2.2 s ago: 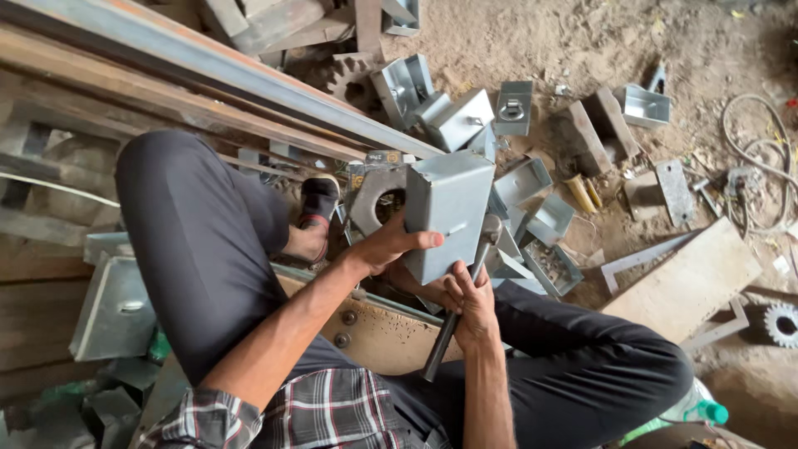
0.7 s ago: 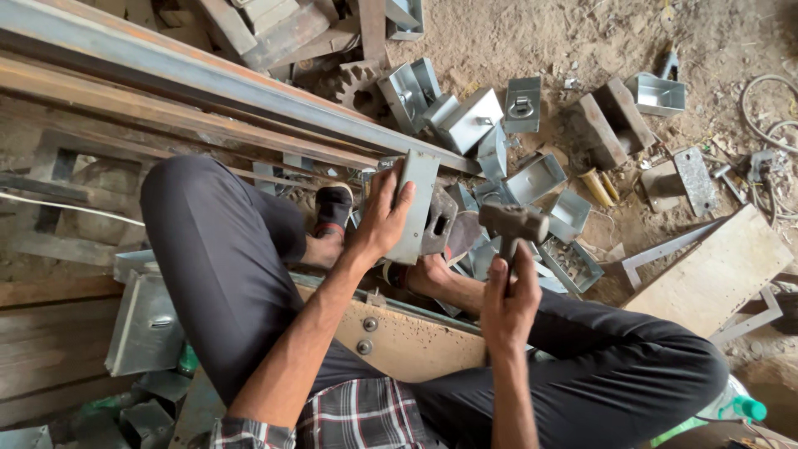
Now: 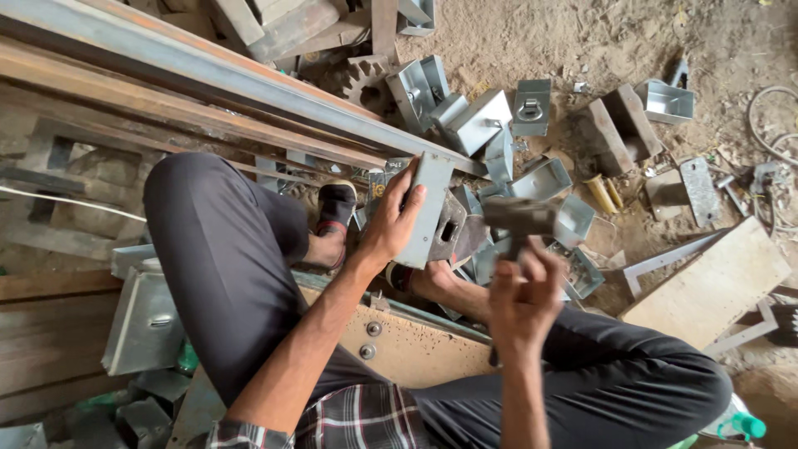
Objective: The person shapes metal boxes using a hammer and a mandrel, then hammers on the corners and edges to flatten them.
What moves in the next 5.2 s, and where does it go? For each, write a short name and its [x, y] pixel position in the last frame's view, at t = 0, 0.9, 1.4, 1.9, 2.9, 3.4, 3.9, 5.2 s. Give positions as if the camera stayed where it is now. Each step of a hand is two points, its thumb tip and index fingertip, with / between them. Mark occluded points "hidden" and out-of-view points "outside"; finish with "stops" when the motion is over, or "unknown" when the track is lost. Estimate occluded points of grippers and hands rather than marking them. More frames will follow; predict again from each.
galvanized metal box with loop: [424, 210] [436, 199] [435, 203] [432, 201] [451, 224] [435, 208] [433, 210] [433, 219]
hammer with dark metal handle: [514, 259] [495, 286] [492, 289] [493, 285] [489, 291] [488, 294] [485, 287] [477, 303]
left hand: [422, 186]/[420, 154] [377, 174]/[431, 186] [367, 170]/[425, 167] [367, 171]/[425, 177] [454, 252]/[439, 191] [432, 250]/[419, 208] [422, 258]/[419, 201] [443, 260]/[408, 169]
right hand: [502, 260]/[523, 243] [517, 254]/[510, 243] [513, 253]/[505, 242] [520, 252]/[510, 241] [522, 259]/[502, 253] [509, 256]/[502, 261] [475, 266]/[502, 245] [465, 289]/[479, 261]

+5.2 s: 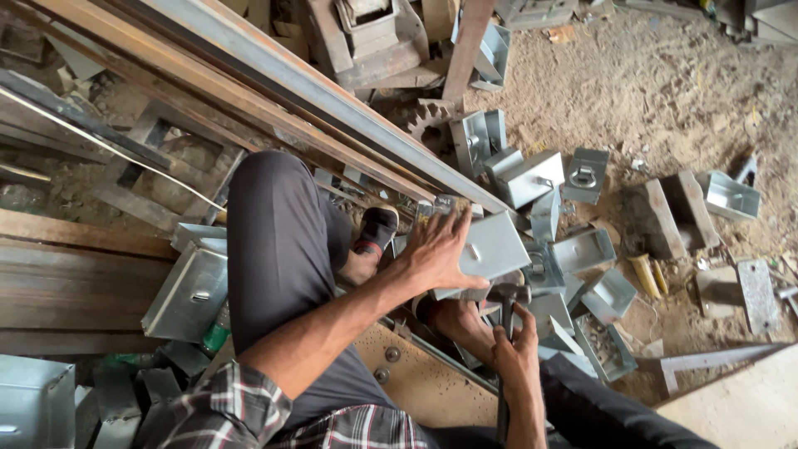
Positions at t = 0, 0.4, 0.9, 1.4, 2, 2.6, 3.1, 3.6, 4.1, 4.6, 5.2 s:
hammer with dark metal handle: [506, 347] [503, 352] [503, 350] [501, 350] [501, 348] [502, 348] [502, 348] [501, 348] [500, 349] [503, 334] [508, 327]
left hand: [483, 294]/[465, 202] [480, 265]/[467, 211] [479, 264]/[466, 212] [478, 265]/[465, 212] [477, 264]/[465, 213] [478, 263]/[464, 212] [478, 263]/[465, 213] [477, 264]/[464, 213] [476, 264]/[462, 212] [475, 260]/[471, 224] [489, 283]/[484, 210]
right hand: [497, 329]/[515, 305] [493, 333]/[508, 311] [493, 331]/[508, 307] [492, 333]/[509, 307] [491, 331]/[508, 306] [492, 332]/[509, 307] [492, 331]/[509, 306] [491, 332]/[509, 306] [491, 332]/[508, 306] [491, 318]/[474, 310] [496, 317]/[507, 312]

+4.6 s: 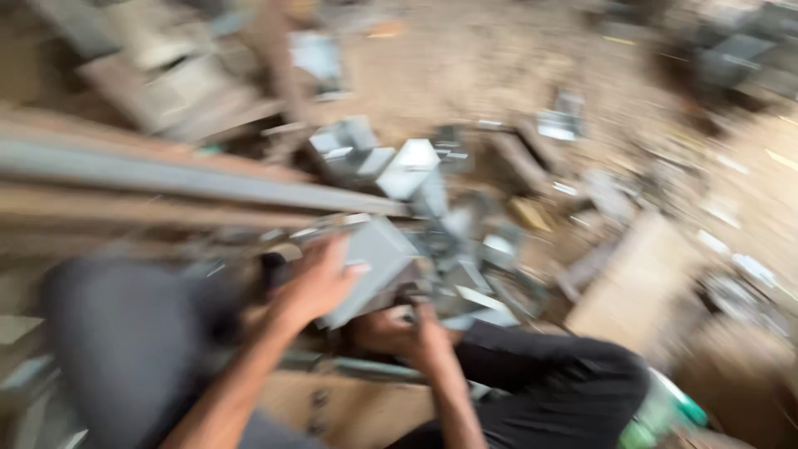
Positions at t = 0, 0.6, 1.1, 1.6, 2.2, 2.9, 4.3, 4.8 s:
galvanized metal box with loop: [365, 266] [375, 258] [348, 230] [320, 230] [322, 242] [349, 250] [432, 263] [434, 261]
hammer with dark metal handle: [419, 322] [422, 312] [427, 317] [372, 332] [375, 329] [377, 340] [352, 326] [352, 326]
left hand: [361, 269]/[345, 236] [380, 286]/[347, 221] [353, 281]/[304, 211] [335, 271]/[285, 206] [338, 279]/[285, 217] [358, 292]/[315, 223] outside outside/[297, 443]
right hand: [403, 312]/[387, 310] [408, 309]/[417, 299] [415, 297]/[429, 280] [353, 314]/[380, 303] [363, 343]/[371, 297] [381, 309]/[379, 291] [448, 309]/[446, 276] [452, 308]/[449, 272]

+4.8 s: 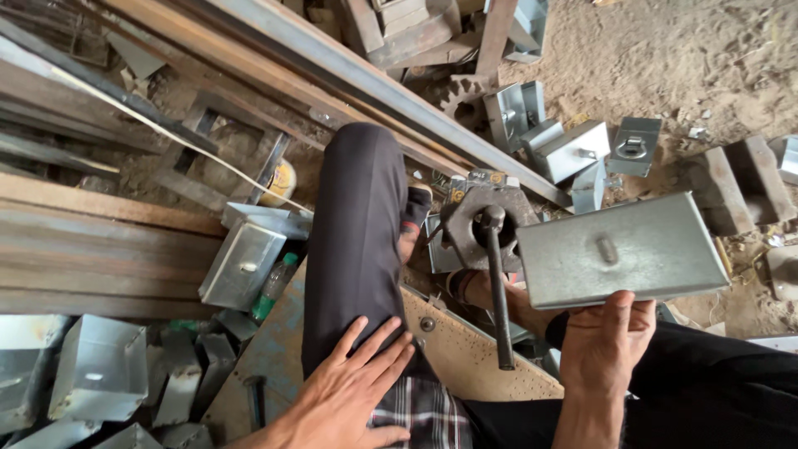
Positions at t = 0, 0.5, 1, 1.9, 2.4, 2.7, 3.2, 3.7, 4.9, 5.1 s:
galvanized metal box with loop: [620, 251] [618, 251] [609, 248] [626, 252] [624, 250] [624, 251] [609, 252] [620, 250] outside outside
left hand: [413, 430]/[409, 353] [409, 396]/[418, 375] [421, 397]/[419, 381] [403, 448]/[417, 412] [434, 445]/[421, 440] [416, 441]/[418, 399] [415, 437]/[395, 435] [419, 438]/[422, 372] [540, 288]/[535, 258] [534, 277]/[531, 242]
right hand: [625, 304]/[628, 271] [626, 304]/[628, 273] [622, 299]/[623, 266] [632, 303]/[632, 272] [629, 302]/[630, 271] [631, 301]/[630, 270] [614, 301]/[614, 271] [626, 303]/[624, 271] outside outside

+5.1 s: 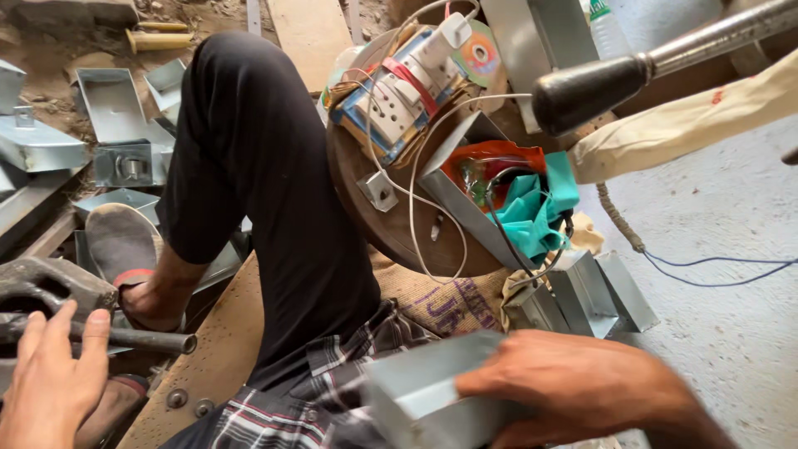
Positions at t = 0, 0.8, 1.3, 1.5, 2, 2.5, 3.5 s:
galvanized metal box with loop: [436, 393] [527, 307] hidden hidden hidden hidden hidden
left hand: [98, 316]/[63, 303] [92, 348]/[41, 335] [91, 367]/[53, 353] [66, 376]/[37, 352] [33, 404]/outside [40, 398]/outside outside/[7, 401]
right hand: [508, 448]/[456, 388] [535, 283]/[519, 279] outside/[242, 431] outside [61, 386]/outside [98, 377]/[8, 334] [87, 396]/[10, 352]

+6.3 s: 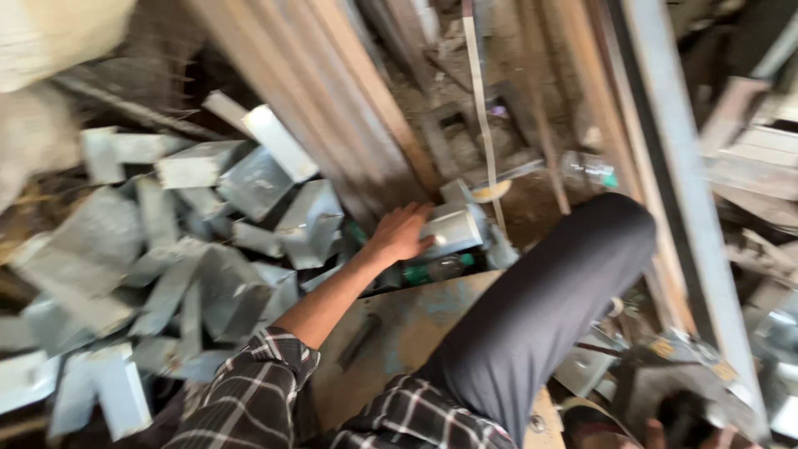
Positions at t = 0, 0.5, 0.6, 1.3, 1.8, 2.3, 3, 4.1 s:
hammer with dark metal handle: [686, 422] [686, 422] [686, 422] outside outside outside outside outside
galvanized metal box with loop: [449, 231] [469, 233] [482, 226] outside outside outside outside outside
left hand: [432, 240]/[427, 206] [455, 257]/[453, 223] [466, 252]/[460, 220] outside outside outside outside [777, 441]/outside

